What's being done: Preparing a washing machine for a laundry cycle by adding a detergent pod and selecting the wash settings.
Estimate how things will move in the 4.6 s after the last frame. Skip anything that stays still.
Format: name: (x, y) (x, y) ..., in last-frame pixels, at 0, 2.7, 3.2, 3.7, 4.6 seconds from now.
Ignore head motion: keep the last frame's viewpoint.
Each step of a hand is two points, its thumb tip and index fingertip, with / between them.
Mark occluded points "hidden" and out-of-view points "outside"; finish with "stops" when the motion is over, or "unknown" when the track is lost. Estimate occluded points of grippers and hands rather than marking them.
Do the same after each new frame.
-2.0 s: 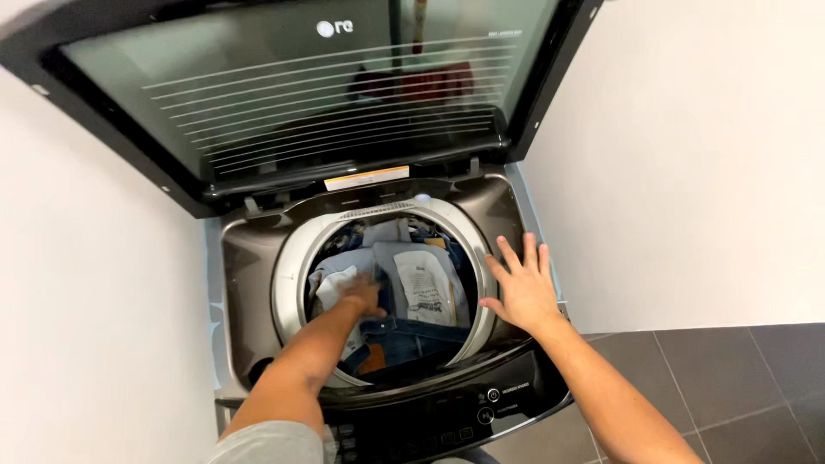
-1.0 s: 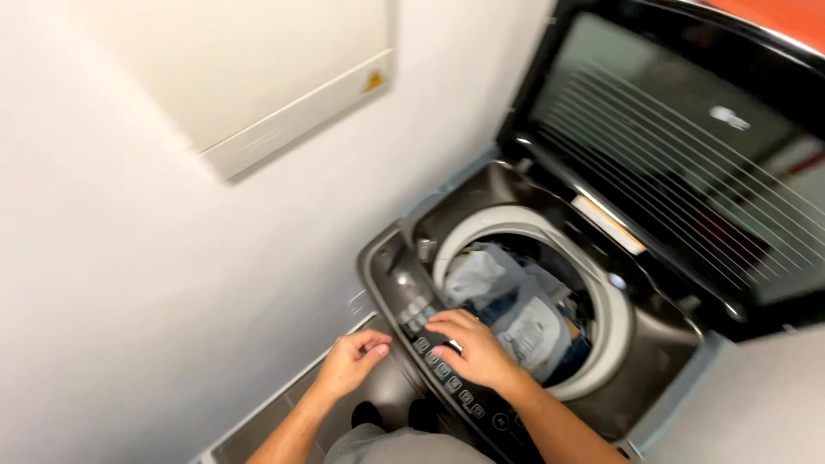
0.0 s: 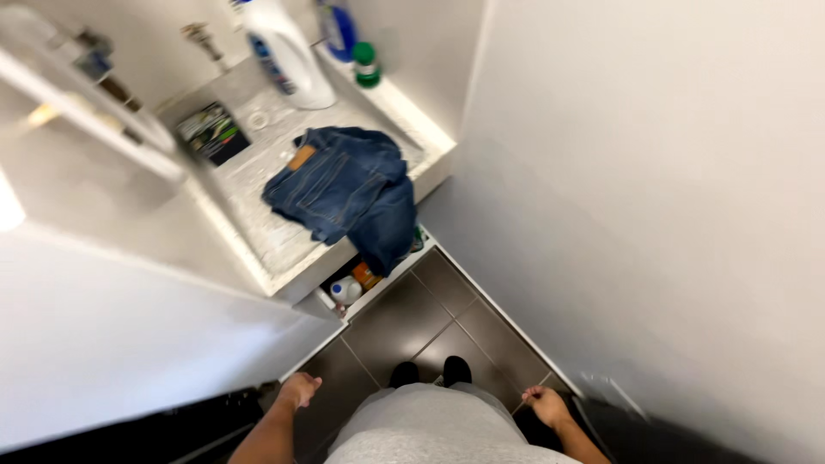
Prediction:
detergent capsule box: (213, 134) (219, 123) (228, 119) (239, 106) (274, 218)
right hand: (524, 398)/(527, 399) (229, 128)/(252, 128) (239, 118)/(254, 125) (266, 101)/(274, 101) (334, 163)/(338, 138)

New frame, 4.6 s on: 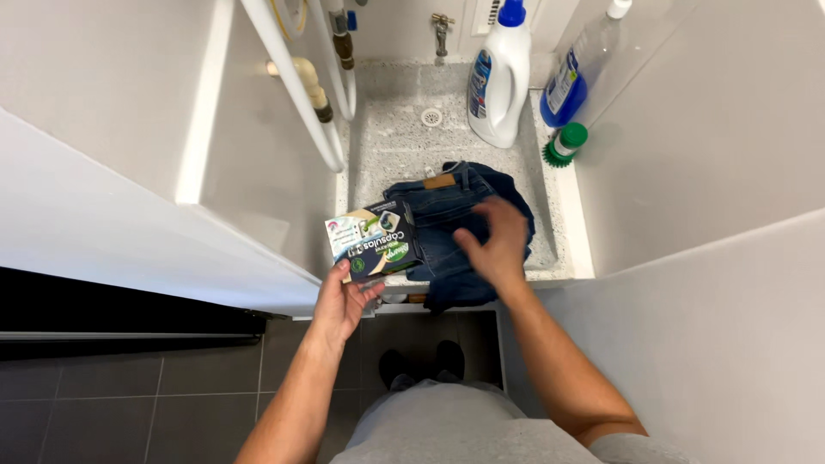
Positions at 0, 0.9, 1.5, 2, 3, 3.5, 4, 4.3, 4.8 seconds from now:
detergent capsule box: (373, 241) (468, 213) (414, 207) (438, 249) (426, 224) (435, 222) (455, 254) (427, 264) (337, 339)
folded blue jeans with tan patch: (458, 232) (511, 235) stops
left hand: (344, 260)/(356, 256) (439, 213)/(453, 219) (387, 221)/(388, 217) (407, 218)/(405, 209) (388, 208)/(393, 202) (423, 240)/(397, 231) (417, 266)/(421, 230) (400, 272)/(379, 231) (327, 374)/(290, 340)
right hand: (456, 231)/(475, 209) (547, 238)/(564, 218) (452, 219)/(452, 187) (449, 245)/(426, 193) (443, 261)/(482, 194) (465, 214)/(471, 198) (452, 227)/(418, 215) (415, 229)/(394, 212) (382, 351)/(346, 351)

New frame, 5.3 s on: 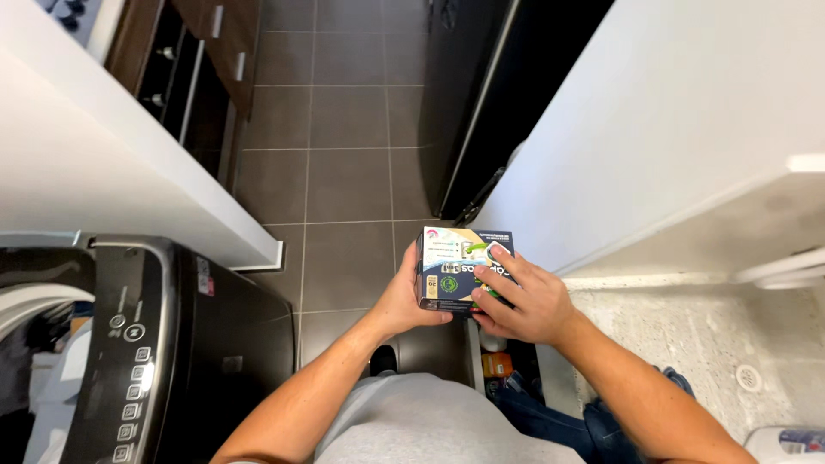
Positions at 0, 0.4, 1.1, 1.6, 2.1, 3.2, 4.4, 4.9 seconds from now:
detergent capsule box: (464, 269) (438, 252) (477, 253) (537, 271) (610, 346) (634, 333) (633, 333) (622, 339)
left hand: (459, 326)/(430, 236) (428, 302)/(394, 224) (453, 317)/(446, 221) (487, 324)/(504, 234) (531, 352)/(603, 297) (612, 318)/(632, 285) (615, 321)/(623, 315) (598, 320)/(620, 316)
right hand: (473, 318)/(474, 299) (456, 275)/(463, 239) (556, 169)/(507, 189) (594, 301)/(638, 249) (631, 394)/(701, 401) (626, 347)/(613, 339) (611, 342)/(598, 334) (597, 330)/(593, 338)

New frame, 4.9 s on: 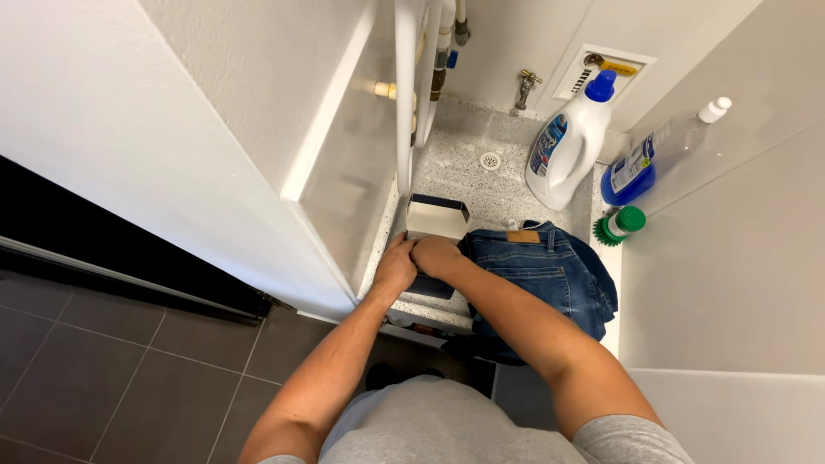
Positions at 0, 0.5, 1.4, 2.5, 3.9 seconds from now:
green and black detergent pod: hidden hidden hidden (491, 241) outside
left hand: (410, 263)/(414, 240) (410, 262)/(412, 245) (410, 263)/(412, 243) (493, 252)/(488, 242) (397, 399)/(392, 389)
right hand: (420, 259)/(426, 266) (416, 258)/(419, 262) (425, 254)/(419, 242) (520, 242)/(517, 243) outside

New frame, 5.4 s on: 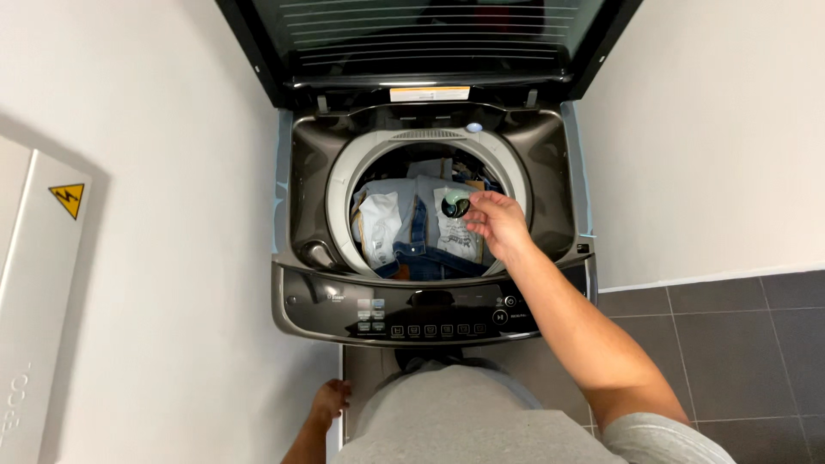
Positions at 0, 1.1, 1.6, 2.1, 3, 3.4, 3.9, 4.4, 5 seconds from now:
green and black detergent pod: (455, 204) (422, 238) (422, 238) hidden hidden hidden hidden hidden hidden
left hand: (345, 388)/(345, 389) (359, 385)/(360, 389) (362, 391)/(364, 397) (374, 450)/(378, 452) outside outside outside outside outside
right hand: (472, 196)/(472, 197) (493, 207)/(488, 196) (479, 214)/(473, 211) (364, 337)/(356, 341) outside outside outside outside outside

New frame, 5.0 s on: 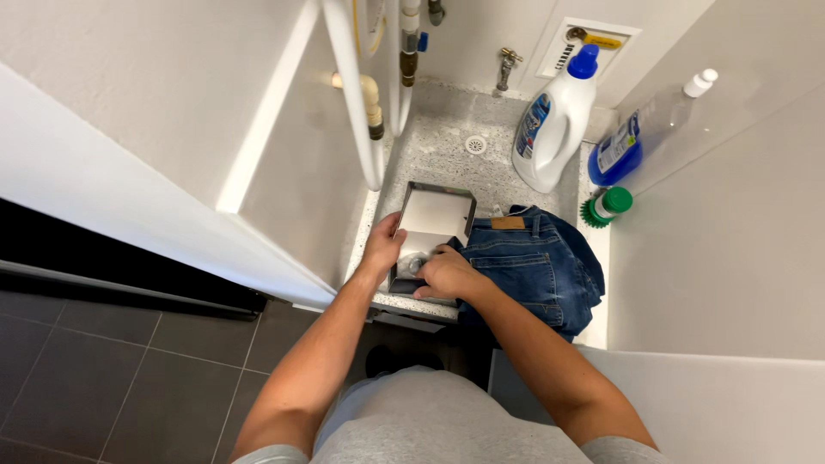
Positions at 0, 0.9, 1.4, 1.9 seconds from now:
detergent capsule box: (428, 241) (416, 264) (414, 264) (440, 248)
left hand: (403, 230)/(401, 210) (408, 255)/(377, 243) (401, 263)/(380, 242) (420, 251)/(398, 216)
right hand: (413, 299)/(425, 287) (440, 248)/(451, 230) (434, 258)/(443, 236) (460, 259)/(485, 210)

